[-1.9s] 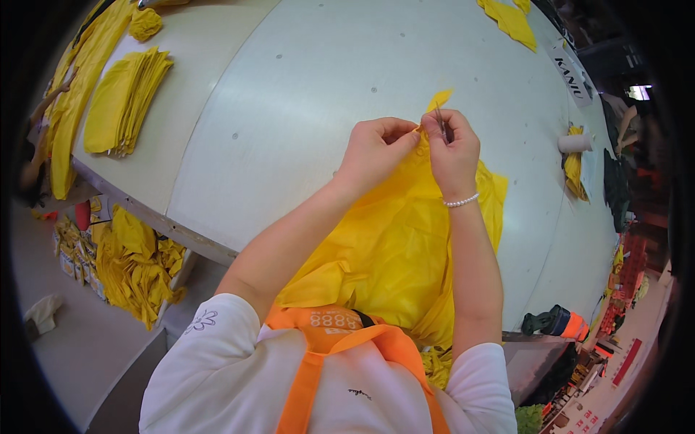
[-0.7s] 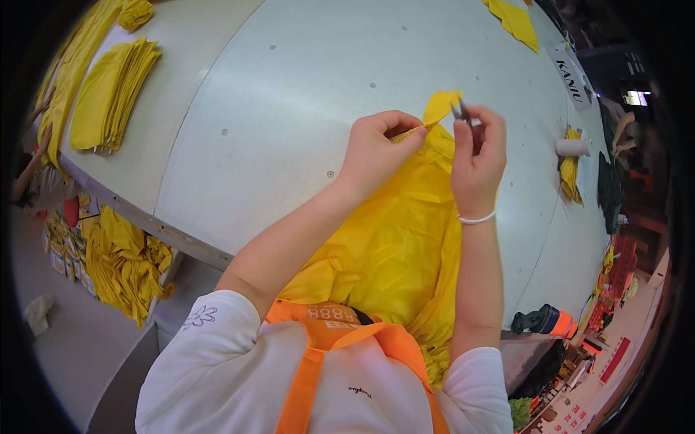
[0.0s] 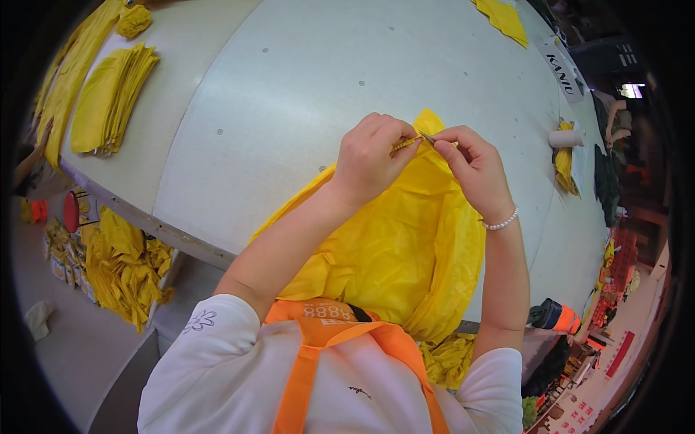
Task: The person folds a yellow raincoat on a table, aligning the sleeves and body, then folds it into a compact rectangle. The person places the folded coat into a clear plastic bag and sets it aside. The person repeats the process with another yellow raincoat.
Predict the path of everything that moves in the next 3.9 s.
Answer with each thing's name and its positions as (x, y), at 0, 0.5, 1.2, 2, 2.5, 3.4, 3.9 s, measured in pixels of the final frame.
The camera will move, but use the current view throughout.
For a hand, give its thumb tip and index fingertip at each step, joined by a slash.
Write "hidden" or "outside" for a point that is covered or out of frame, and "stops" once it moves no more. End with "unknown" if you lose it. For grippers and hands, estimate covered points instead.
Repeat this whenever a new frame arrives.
yellow raincoat: (393, 239) (402, 246) (431, 261) (430, 232) (428, 238) (425, 236) (412, 259)
small metal thread snips: (430, 140) (441, 153) (465, 182) (491, 212) (522, 225) (533, 235) (530, 239)
left hand: (411, 138)/(407, 137) (416, 147)/(415, 147) (425, 169)/(429, 174) (409, 129)/(414, 101) (450, 213)/(460, 183) (437, 212)/(429, 183) (437, 303)/(445, 291)
right hand: (438, 146)/(438, 147) (445, 157)/(444, 156) (453, 179)/(449, 176) (480, 211)/(484, 212) (508, 222)/(514, 222) (514, 235)/(522, 231) (454, 281)/(446, 273)

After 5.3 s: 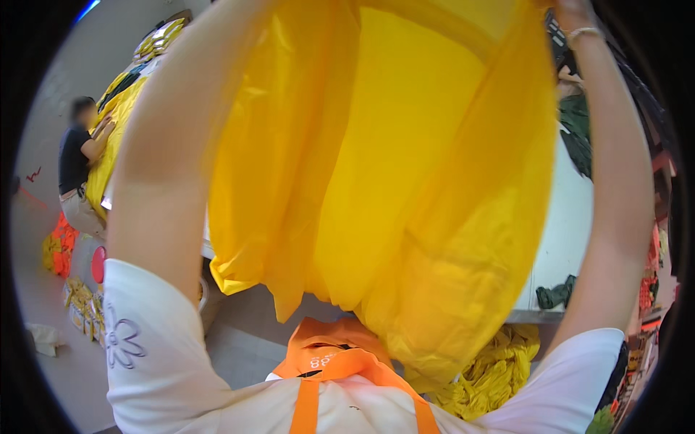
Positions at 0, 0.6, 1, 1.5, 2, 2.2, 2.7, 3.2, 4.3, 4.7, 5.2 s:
yellow raincoat: (380, 163) (359, 192) (346, 189) (339, 195) (320, 184) (326, 181) (326, 187) (330, 184) (328, 191) (349, 198) (346, 193)
left hand: outside (324, 231)/(315, 207) (306, 180)/(297, 162) (271, 249)/(265, 245) (251, 233)/(269, 234) (264, 243)/(268, 254) (245, 244)/(243, 256) (296, 241)/(312, 240) (298, 239)/(301, 239) (302, 234)/(306, 238) (338, 251)/(341, 253)
right hand: outside (369, 249)/(374, 228) (443, 200)/(444, 197) (493, 246)/(500, 245) (295, 256)/(297, 245) (299, 222)/(292, 221) (309, 226)/(306, 225) (323, 234)/(317, 235) (323, 277)/(331, 270) (472, 268)/(466, 267) (353, 262)/(350, 270)

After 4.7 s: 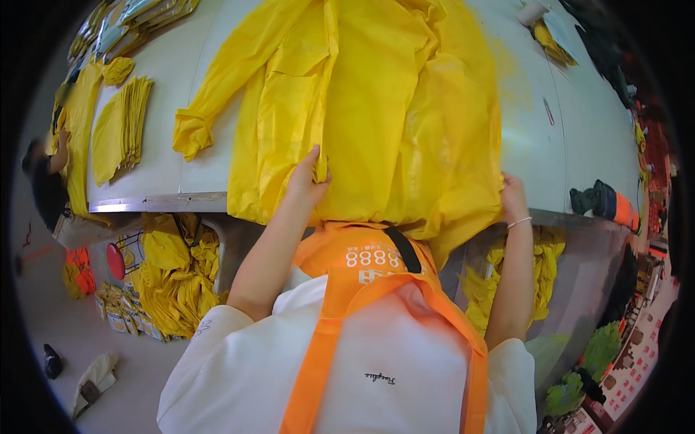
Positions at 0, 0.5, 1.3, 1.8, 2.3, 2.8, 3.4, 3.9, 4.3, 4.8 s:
yellow raincoat: (364, 92) (362, 87) (376, 94) (373, 97) (362, 102) (357, 102) stops
left hand: (315, 146)/(320, 149) (365, 159)/(368, 160) (386, 170)/(387, 179) (392, 176)/(392, 182) (357, 182)/(358, 183) (352, 180)/(358, 180) (366, 187)/(369, 187) (369, 188)/(371, 189) (369, 185)/(372, 186) (370, 203)/(373, 207)
right hand: (516, 169)/(508, 166) (385, 170)/(383, 181) (385, 200)/(393, 194) (401, 210)/(400, 213) (389, 198)/(386, 202) (378, 193)/(378, 197) (379, 192)/(379, 196) (380, 191)/(381, 195) (381, 192)/(381, 197) (379, 203)/(382, 203)

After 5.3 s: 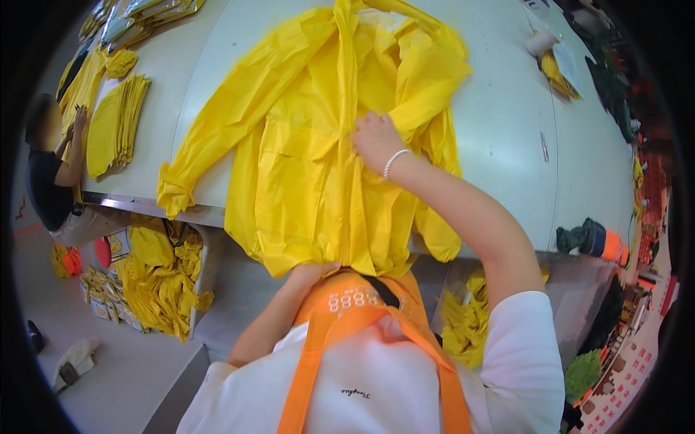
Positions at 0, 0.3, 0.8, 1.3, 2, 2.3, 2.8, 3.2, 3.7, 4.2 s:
yellow raincoat: (342, 141) (336, 147) (334, 121) (333, 121) (339, 108) (326, 49) (327, 94) (329, 111) (333, 101) (338, 84)
left hand: (331, 254)/(336, 257) (324, 273)/(327, 275) (294, 178)/(280, 175) (242, 47)/(234, 51) (325, 1)/(309, 3) outside (340, 117)/(338, 85) (339, 123)/(329, 90) (335, 119)/(323, 89) (341, 75)/(329, 57)
right hand: (360, 150)/(361, 147) (440, 79)/(454, 81) outside (443, 83)/(446, 85) (451, 17)/(461, 25) outside (345, 143)/(355, 140) (350, 196)/(356, 184) (362, 131)/(362, 130) (377, 13)/(381, 11)

